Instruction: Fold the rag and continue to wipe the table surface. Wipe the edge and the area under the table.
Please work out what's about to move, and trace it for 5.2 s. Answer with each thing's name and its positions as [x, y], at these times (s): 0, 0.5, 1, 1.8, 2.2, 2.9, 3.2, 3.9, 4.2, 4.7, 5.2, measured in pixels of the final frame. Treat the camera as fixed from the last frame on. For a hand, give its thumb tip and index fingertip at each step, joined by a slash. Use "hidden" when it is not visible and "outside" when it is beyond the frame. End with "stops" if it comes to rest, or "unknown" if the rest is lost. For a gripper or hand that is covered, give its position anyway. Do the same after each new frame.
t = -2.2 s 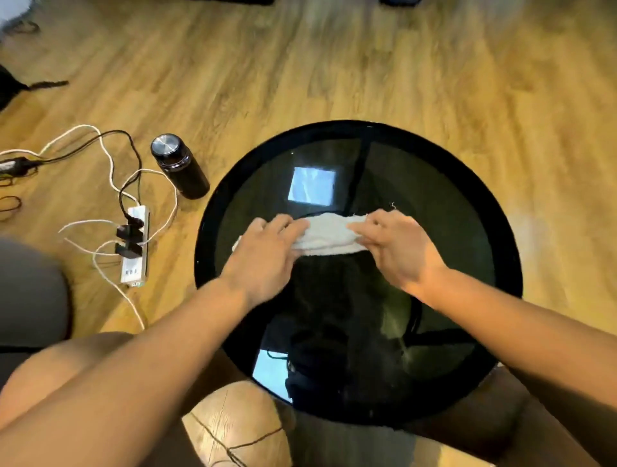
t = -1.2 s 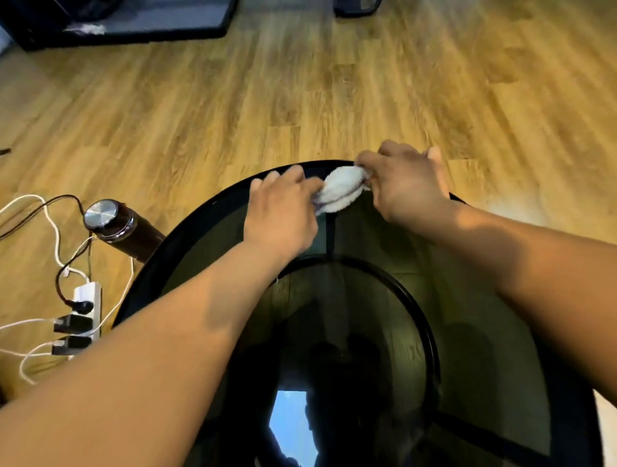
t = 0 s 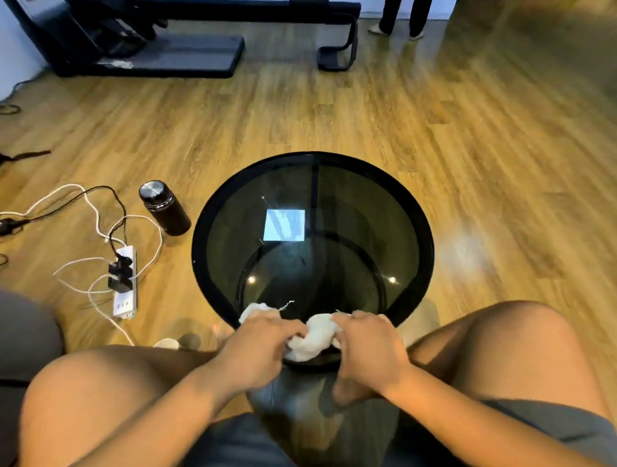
light grey rag: [310, 336] [289, 256] [257, 248] [230, 197] [268, 313] [284, 193] [280, 161] [305, 262] [314, 339] [326, 289] [290, 188]
left hand: [277, 349]/[305, 337] [251, 295]/[262, 274] [221, 254]/[229, 250] [222, 212]/[220, 207] [249, 339]/[264, 326] [262, 198]/[267, 197] [260, 165]/[265, 163] [287, 300]/[298, 289] [303, 356]/[309, 335] [307, 269]/[315, 274] [215, 201]/[207, 194]
right hand: [338, 338]/[332, 317] [326, 272]/[316, 262] [284, 249]/[276, 241] [246, 193]/[235, 183] [293, 315]/[282, 310] [300, 183]/[290, 178] [294, 156]/[286, 150] [326, 271]/[312, 262] [336, 344]/[322, 337] [349, 267]/[333, 268] [288, 195]/[289, 181]

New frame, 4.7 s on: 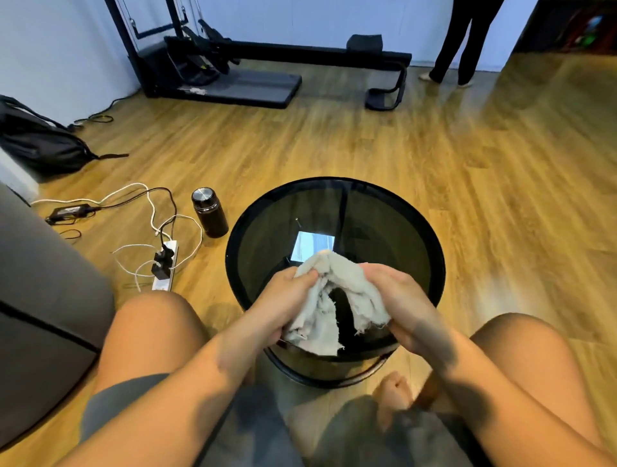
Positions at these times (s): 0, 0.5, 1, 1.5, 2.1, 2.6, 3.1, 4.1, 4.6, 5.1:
light grey rag: [333, 289] [318, 204] [264, 186] [254, 194] [227, 229] [301, 176] [283, 183] [388, 193] [310, 171] [445, 256]
left hand: [320, 268]/[326, 276] [254, 206]/[249, 200] [234, 237]/[234, 243] [234, 235]/[235, 244] [249, 322]/[243, 326] [237, 240]/[237, 248] [252, 208]/[243, 196] [328, 213]/[325, 200] [328, 209]/[322, 199] [356, 210]/[348, 193]
right hand: [355, 272]/[342, 271] [316, 210]/[318, 198] [265, 191]/[262, 186] [250, 195]/[260, 196] [220, 233]/[233, 231] [286, 175]/[297, 180] [274, 180]/[287, 184] [382, 182]/[390, 196] [306, 171]/[312, 176] [436, 243]/[457, 262]

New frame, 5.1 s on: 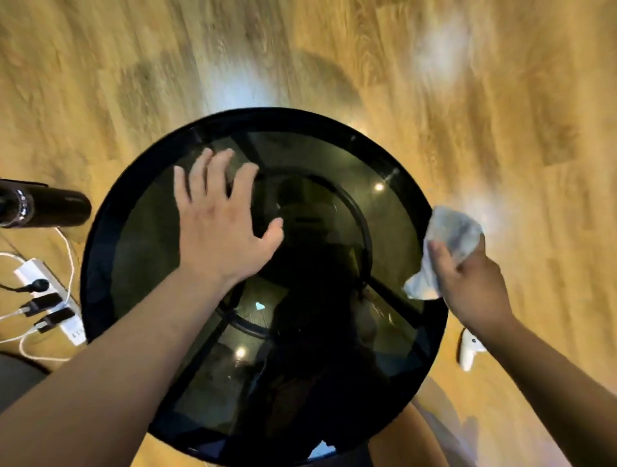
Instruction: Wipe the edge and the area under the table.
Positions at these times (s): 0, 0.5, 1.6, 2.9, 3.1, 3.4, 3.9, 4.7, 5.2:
light grey rag: [446, 246] [291, 111] [451, 305] [167, 422] [96, 327] [110, 409] [290, 428] [360, 447] [423, 304]
left hand: [281, 220]/[248, 170] [335, 260]/[318, 168] [331, 261]/[314, 165] [58, 410]/[102, 400] [21, 416]/[58, 404] [104, 356]/[122, 357] [231, 446]/[207, 412] [324, 422]/[308, 370] [331, 388]/[309, 338]
right hand: [434, 238]/[461, 235] [286, 111]/[300, 86] [445, 292]/[445, 297] [170, 436]/[168, 395] [82, 377]/[106, 333] [121, 424]/[128, 391] outside/[326, 444] [356, 459]/[378, 415] [453, 292]/[449, 272]

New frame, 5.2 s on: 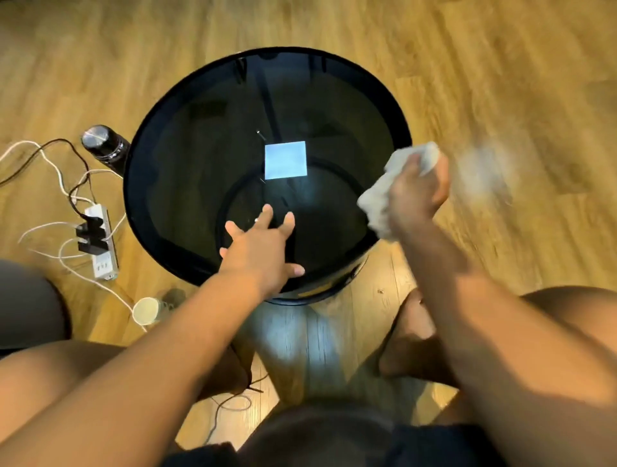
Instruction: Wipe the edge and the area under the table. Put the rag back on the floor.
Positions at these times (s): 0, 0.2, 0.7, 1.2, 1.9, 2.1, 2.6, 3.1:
light grey rag: [393, 188] [400, 124] [381, 208] [285, 308] [274, 323] [282, 330] [415, 283] [487, 240]
left hand: [299, 267]/[288, 211] [297, 264]/[289, 208] [295, 266]/[288, 212] [258, 278]/[264, 272] [269, 337]/[255, 293] [254, 316]/[260, 288] [430, 298]/[420, 240] [467, 227]/[442, 218]
right hand: [413, 156]/[415, 155] [400, 99]/[398, 103] [388, 200]/[408, 192] [292, 283]/[310, 271] [294, 293]/[282, 296] [283, 304]/[283, 290] [443, 247]/[429, 212] [508, 236]/[514, 236]

